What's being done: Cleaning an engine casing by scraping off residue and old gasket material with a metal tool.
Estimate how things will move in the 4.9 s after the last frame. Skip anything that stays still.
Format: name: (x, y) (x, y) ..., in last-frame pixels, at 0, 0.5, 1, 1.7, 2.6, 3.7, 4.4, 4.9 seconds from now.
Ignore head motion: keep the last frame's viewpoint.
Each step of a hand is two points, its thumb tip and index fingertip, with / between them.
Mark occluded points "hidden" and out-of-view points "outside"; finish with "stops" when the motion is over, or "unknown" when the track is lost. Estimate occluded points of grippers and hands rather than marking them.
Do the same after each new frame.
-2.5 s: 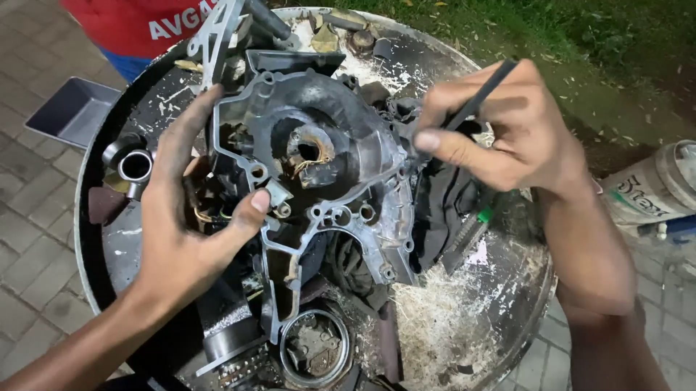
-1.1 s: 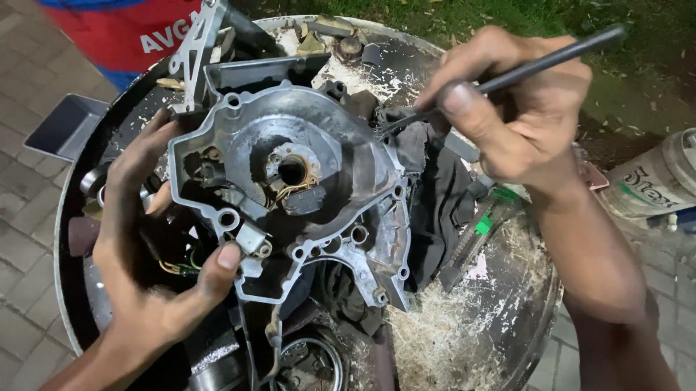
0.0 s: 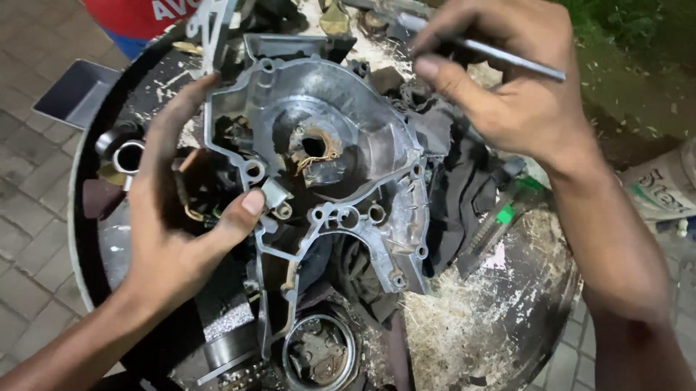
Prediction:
thin metal scraping tool: (484, 49) (484, 72) (426, 55) (369, 83) (368, 103) (363, 100) (366, 108) (358, 111)
left hand: (249, 205)/(202, 83) (242, 188)/(200, 79) (247, 186)/(201, 76) (247, 189)/(193, 77) (246, 186)/(198, 77) stops
right hand: (417, 59)/(421, 51) (431, 68)/(432, 69) (373, 59)/(350, 0) (349, 94)/(353, 99) (338, 112)/(348, 107) (344, 121)/(359, 113) (348, 116)/(357, 111) (364, 113)/(355, 125)

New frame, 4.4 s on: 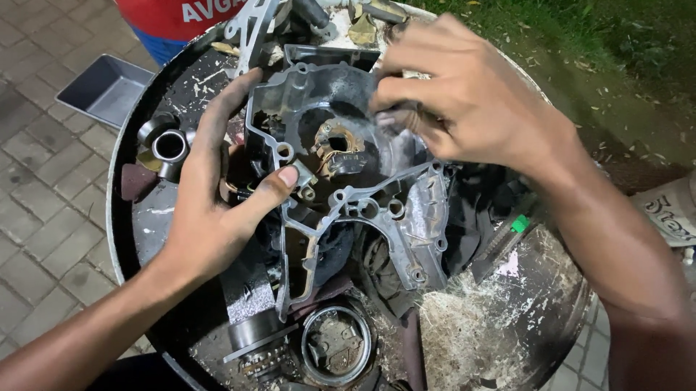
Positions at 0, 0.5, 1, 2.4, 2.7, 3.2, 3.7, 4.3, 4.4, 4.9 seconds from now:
thin metal scraping tool: (398, 112) (388, 114) (385, 93) (362, 110) (358, 112) (370, 104) (374, 108) (407, 73) (419, 71) (370, 116)
left hand: (289, 172)/(253, 73) (290, 172)/(255, 73) (291, 176)/(255, 73) (295, 182)/(258, 78) (295, 182)/(255, 78) (292, 173)/(245, 87) (292, 167)/(247, 89) (280, 158)/(248, 92) (262, 149)/(245, 87) (250, 196)/(263, 133)
right hand: (382, 117)/(388, 115) (394, 117)/(385, 127) (373, 101)/(367, 84) (354, 100)/(342, 95) (356, 115)/(351, 94) (365, 117)/(354, 94) (372, 125)/(356, 98) (400, 74)/(403, 57) (398, 70)/(416, 54) (370, 120)/(363, 106)

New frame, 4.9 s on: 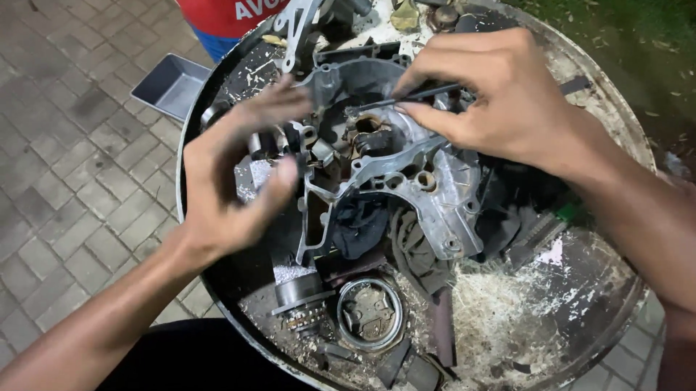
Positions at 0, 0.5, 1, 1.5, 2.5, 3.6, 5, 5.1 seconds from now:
grey metal engine casing: (375, 155) (373, 160) (377, 158) (373, 156) (376, 174) stops
thin metal scraping tool: (405, 99) (402, 96) (417, 73) (410, 84) (404, 135) (389, 129) (400, 135) (400, 127)
left hand: (292, 166)/(305, 113) (331, 295)/(371, 171) (329, 278)/(346, 164) (343, 74)/(310, 54) (304, 104)/(308, 53) (318, 136)/(300, 42) (318, 137)/(301, 48) (319, 135)/(306, 46)
right hand: (405, 103)/(398, 89) (404, 106)/(394, 83) (413, 79)/(418, 64) (401, 101)/(393, 89) (399, 131)/(387, 141) (401, 121)/(388, 145) (402, 126)/(381, 136) (382, 128)/(384, 130)

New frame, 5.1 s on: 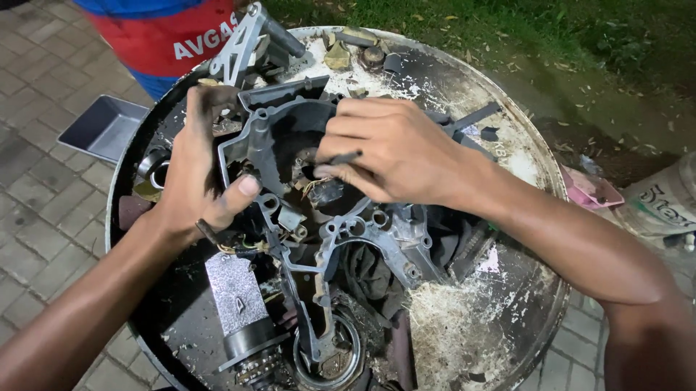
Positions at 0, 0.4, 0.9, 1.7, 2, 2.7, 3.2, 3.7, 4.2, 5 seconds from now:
thin metal scraping tool: (337, 161) (339, 163) (347, 173) (331, 151) (336, 154) (332, 160) (332, 163) (335, 160) (332, 170) (341, 153)
left hand: (255, 177)/(237, 92) (257, 179)/(240, 96) (254, 174)/(233, 92) (252, 175)/(237, 94) (253, 174)/(231, 92) (253, 174)/(227, 81) (255, 175)/(238, 82) (251, 174)/(204, 72) (251, 175)/(223, 84) (253, 177)/(228, 90)
right hand: (320, 163)/(322, 165) (321, 167)/(320, 171) (343, 173)/(319, 167) (321, 173)/(297, 154) (324, 178)/(301, 154) (323, 175)/(306, 170) (329, 164)/(311, 168) (330, 184)/(311, 166) (334, 182)/(320, 169) (330, 162)/(324, 167)

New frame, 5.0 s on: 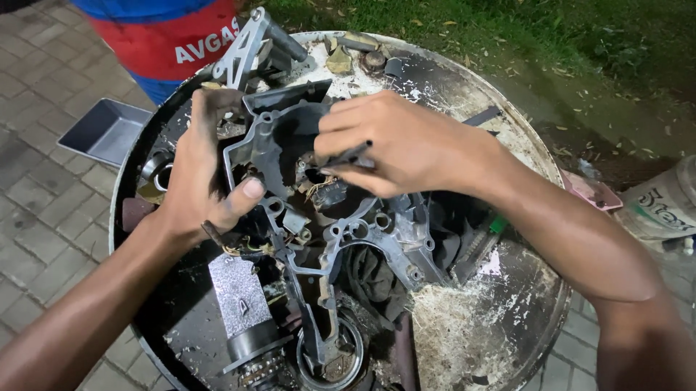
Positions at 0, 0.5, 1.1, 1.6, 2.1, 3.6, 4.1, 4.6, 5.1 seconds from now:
thin metal scraping tool: (344, 156) (345, 125) (339, 121) (346, 136) (333, 157) (371, 74) (364, 124) (355, 165) (347, 169)
right hand: (333, 166)/(327, 171) (317, 157)/(319, 152) (315, 158)/(318, 148) (329, 164)/(329, 164) (314, 173)/(299, 168) (342, 129)/(336, 118) (336, 160)/(321, 157) (373, 156)/(327, 182) (353, 156)/(332, 183)

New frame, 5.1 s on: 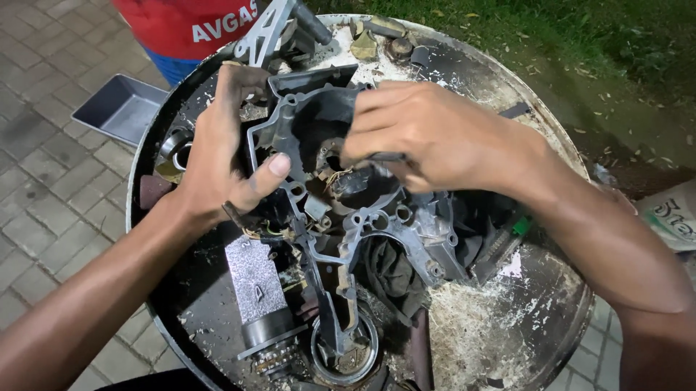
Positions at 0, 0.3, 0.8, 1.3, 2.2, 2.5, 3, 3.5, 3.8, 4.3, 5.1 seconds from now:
thin metal scraping tool: (374, 157) (358, 140) (392, 76) (370, 98) (365, 107) (366, 98) (361, 113) (365, 108) (360, 119) (360, 118) (355, 129)
right hand: (381, 145)/(358, 171) (342, 153)/(337, 154) (356, 116)/(352, 96) (339, 133)/(332, 130) (343, 135)/(336, 126) (343, 127)/(336, 119) (338, 146)/(329, 134) (342, 133)/(334, 125) (336, 143)/(327, 142) (342, 135)/(336, 136) (337, 150)/(328, 139)

